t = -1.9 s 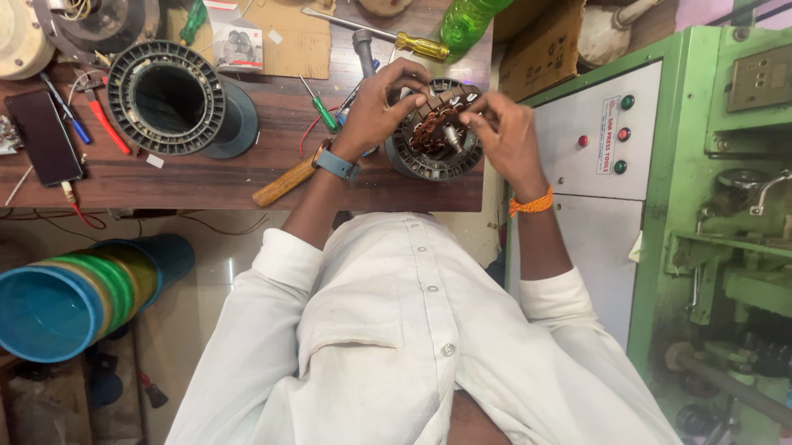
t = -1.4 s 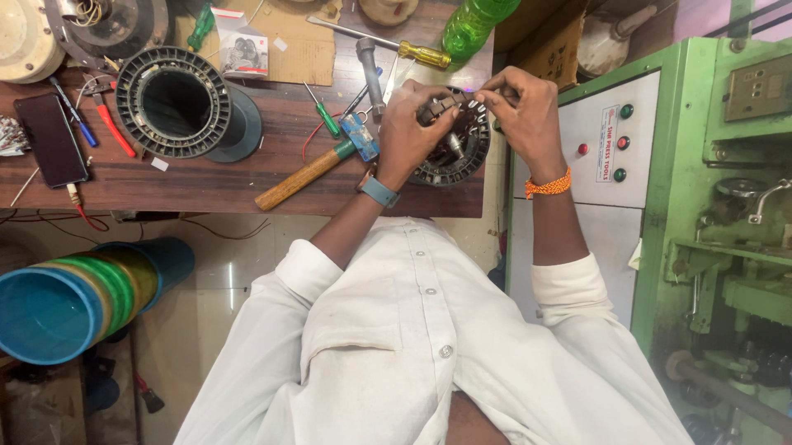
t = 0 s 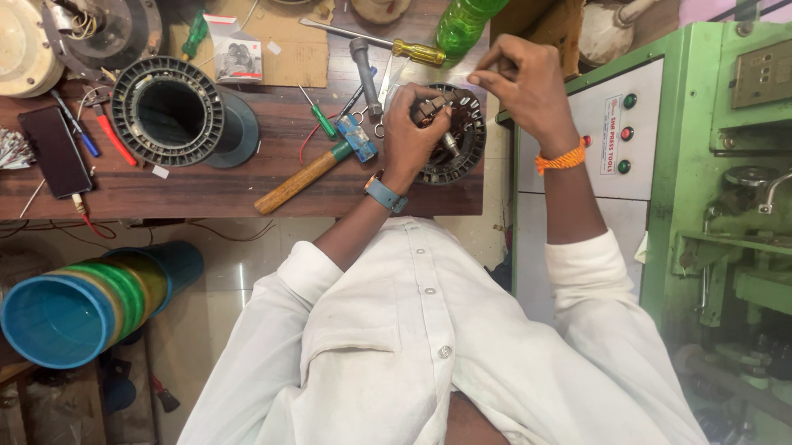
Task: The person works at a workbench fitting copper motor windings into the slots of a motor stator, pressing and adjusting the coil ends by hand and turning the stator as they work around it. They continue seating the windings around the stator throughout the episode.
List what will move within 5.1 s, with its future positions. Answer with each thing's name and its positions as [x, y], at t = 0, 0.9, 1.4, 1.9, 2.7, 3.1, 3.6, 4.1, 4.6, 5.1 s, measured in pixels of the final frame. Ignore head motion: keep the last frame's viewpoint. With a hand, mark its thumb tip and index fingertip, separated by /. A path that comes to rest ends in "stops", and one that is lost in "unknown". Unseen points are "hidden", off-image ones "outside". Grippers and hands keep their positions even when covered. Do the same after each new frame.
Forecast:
left hand: [446, 110]/[435, 100] [448, 108]/[435, 101] [431, 100]/[406, 64] [438, 92]/[413, 35] [421, 106]/[411, 57] [427, 115]/[431, 97] [451, 111]/[436, 93] [448, 124]/[440, 105] [425, 84]/[421, 60] [425, 109]/[424, 73]
right hand: [470, 77]/[486, 72] [454, 63]/[472, 52] [424, 74]/[433, 60] [425, 76]/[440, 66] [450, 125]/[456, 122] [468, 112]/[477, 113] [478, 100]/[488, 103] [452, 81]/[468, 74] [428, 81]/[439, 69] [444, 129]/[453, 129]

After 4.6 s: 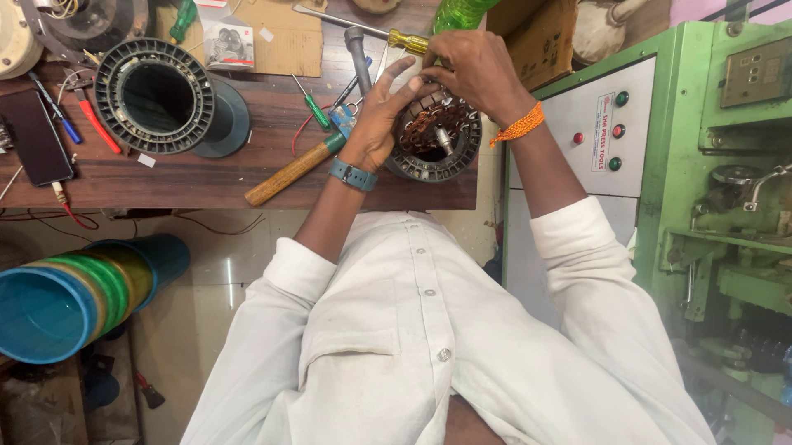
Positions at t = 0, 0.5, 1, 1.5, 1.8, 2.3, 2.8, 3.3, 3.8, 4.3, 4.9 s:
left hand: [421, 76]/[416, 52] [421, 101]/[420, 66] [423, 107]/[427, 90] [446, 109]/[434, 85] [448, 106]/[439, 87] [448, 102]/[434, 89] [417, 94]/[385, 32] [428, 118]/[420, 101] [440, 107]/[427, 94] [420, 85]/[400, 48] [421, 102]/[422, 80]
right hand: [424, 74]/[435, 61] [439, 123]/[448, 123] [460, 117]/[470, 120] [487, 107]/[486, 110] [481, 74]/[484, 76] [431, 66]/[438, 57] [422, 110]/[434, 105] [465, 108]/[477, 111] [448, 79]/[459, 74] [418, 79]/[424, 67] [455, 123]/[460, 125]

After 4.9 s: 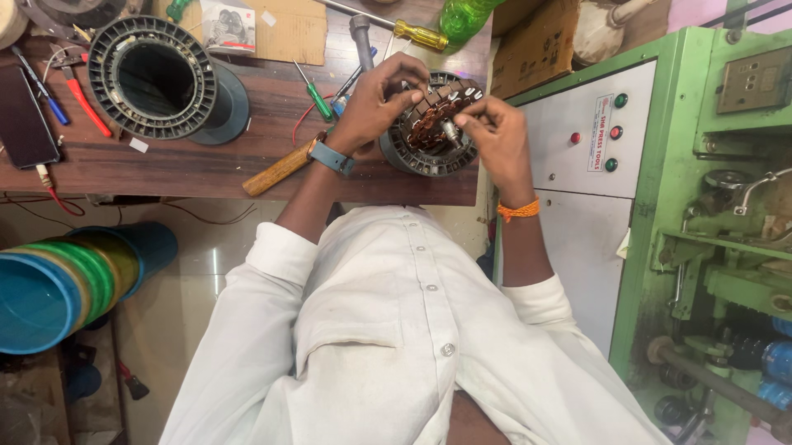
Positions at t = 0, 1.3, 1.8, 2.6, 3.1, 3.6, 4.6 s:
left hand: [426, 96]/[427, 73] [429, 82]/[405, 30] [423, 100]/[423, 79] [449, 93]/[424, 68] [419, 96]/[394, 46] [422, 95]/[420, 77] [447, 102]/[435, 80]
right hand: [459, 119]/[463, 121] [423, 75]/[431, 61] [465, 108]/[473, 112] [433, 68]/[443, 52] [431, 110]/[446, 100] [453, 129]/[452, 133] [466, 64]/[471, 62]

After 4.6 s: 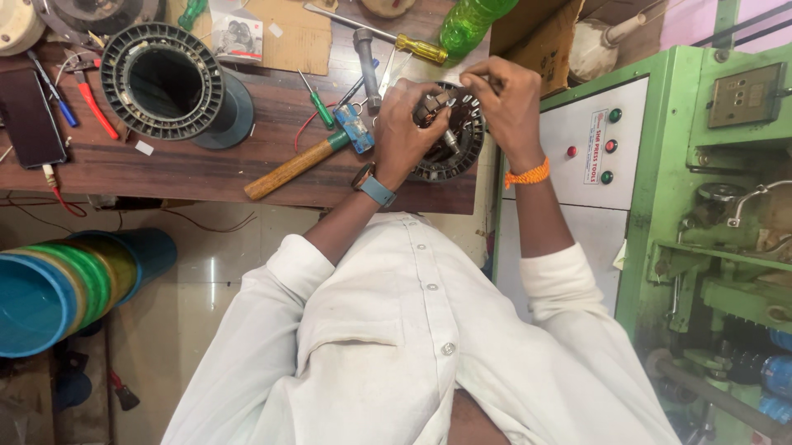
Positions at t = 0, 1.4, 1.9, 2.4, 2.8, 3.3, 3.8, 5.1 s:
left hand: [445, 113]/[434, 91] [440, 121]/[430, 105] [447, 112]/[433, 97] [421, 95]/[413, 69] [424, 105]/[418, 83] [450, 119]/[439, 93] [444, 111]/[428, 102] [444, 117]/[436, 86]
right hand: [464, 76]/[469, 74] [474, 121]/[483, 130] [448, 85]/[466, 78] [422, 82]/[432, 67] [443, 133]/[455, 130] [471, 100]/[487, 98] [443, 84]/[460, 77] [480, 102]/[489, 100]

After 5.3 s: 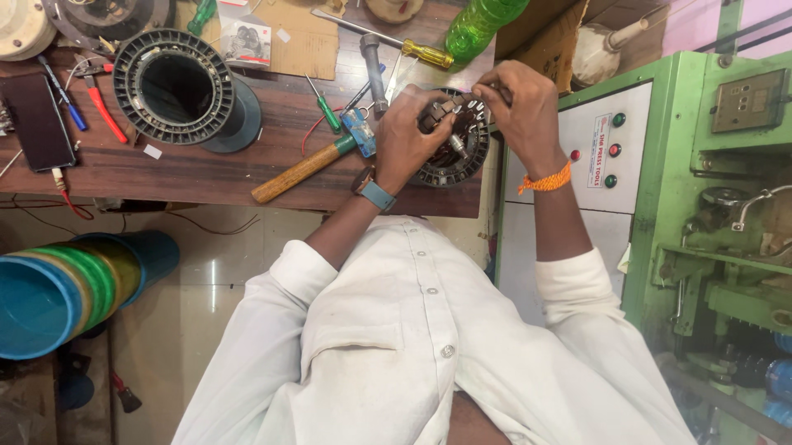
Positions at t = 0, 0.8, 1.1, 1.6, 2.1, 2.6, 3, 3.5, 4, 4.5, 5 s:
left hand: [452, 118]/[442, 98] [430, 101]/[417, 71] [424, 114]/[409, 71] [451, 122]/[443, 98] [447, 117]/[433, 107] [427, 109]/[411, 71] [423, 118]/[418, 88] [459, 129]/[449, 97] [454, 115]/[436, 107] [429, 104]/[416, 73] [422, 119]/[411, 80]
right hand: [473, 87]/[487, 82] [433, 90]/[449, 76] [439, 132]/[445, 126] [481, 107]/[490, 104] [447, 87]/[464, 80] [428, 95]/[445, 81] [442, 137]/[450, 132] [476, 113]/[484, 111] [453, 88]/[469, 80] [430, 89]/[447, 74] [452, 133]/[460, 130]

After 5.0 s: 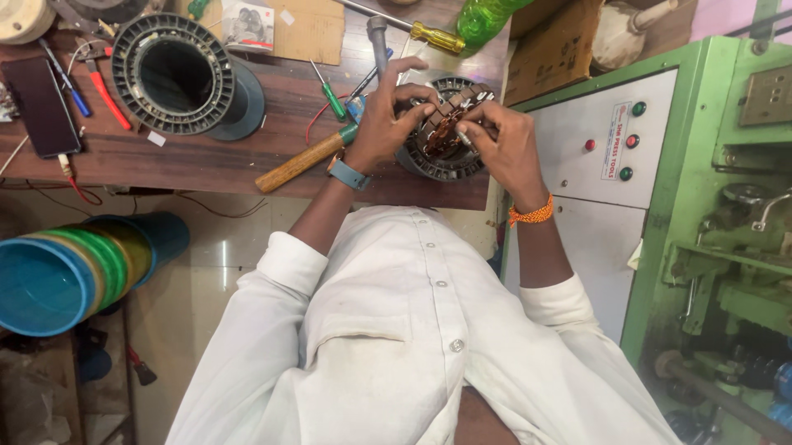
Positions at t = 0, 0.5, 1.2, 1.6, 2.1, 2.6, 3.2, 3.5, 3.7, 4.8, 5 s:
left hand: [431, 108]/[420, 66] [459, 110]/[447, 92] [414, 85]/[421, 64] [430, 107]/[408, 59] [444, 116]/[436, 74] [459, 116]/[448, 92] [459, 109]/[448, 92] [433, 97]/[418, 61] [437, 101]/[419, 58] [456, 109]/[446, 97] [462, 101]/[443, 70]
right hand: [461, 124]/[469, 120] [483, 83]/[496, 81] [437, 82]/[456, 63] [448, 122]/[456, 113] [476, 119]/[480, 117] [488, 117]/[490, 119] [451, 81]/[469, 70] [430, 87]/[446, 69] [439, 109]/[459, 96] [458, 75]/[474, 66] [450, 80]/[462, 66]

